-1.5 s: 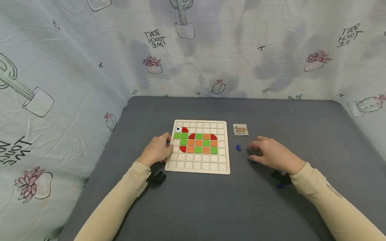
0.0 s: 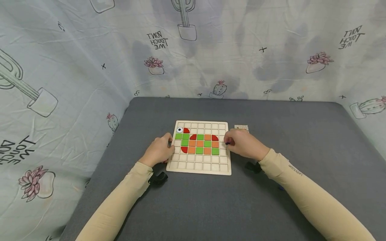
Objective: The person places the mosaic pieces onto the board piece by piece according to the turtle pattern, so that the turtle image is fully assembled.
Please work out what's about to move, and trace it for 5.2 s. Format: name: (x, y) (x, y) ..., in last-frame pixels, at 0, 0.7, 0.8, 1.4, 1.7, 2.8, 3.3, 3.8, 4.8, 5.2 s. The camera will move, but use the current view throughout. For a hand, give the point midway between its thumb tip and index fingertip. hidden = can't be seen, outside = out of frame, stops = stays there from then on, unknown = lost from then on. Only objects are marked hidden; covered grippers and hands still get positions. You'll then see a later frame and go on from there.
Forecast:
blue semicircle mosaic piece: (280, 188) (280, 188) (280, 188) (280, 188) (280, 188) hidden (276, 175) (241, 155) (191, 155) (189, 159)
right hand: (226, 146) (220, 146) (220, 146) (227, 144) (245, 151) (277, 185) (274, 177) (237, 159) (187, 158) (187, 160)

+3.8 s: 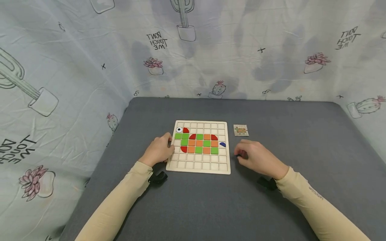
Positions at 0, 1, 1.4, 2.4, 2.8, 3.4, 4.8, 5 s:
blue semicircle mosaic piece: (239, 155) (190, 155) (188, 158) stops
blue semicircle mosaic piece: (239, 148) (239, 148) (239, 148) (239, 148) (239, 148) (237, 147) (208, 155) (206, 156)
right hand: (236, 159) (187, 157) (187, 160) (217, 147) (238, 142) (234, 150) (206, 158) (204, 159)

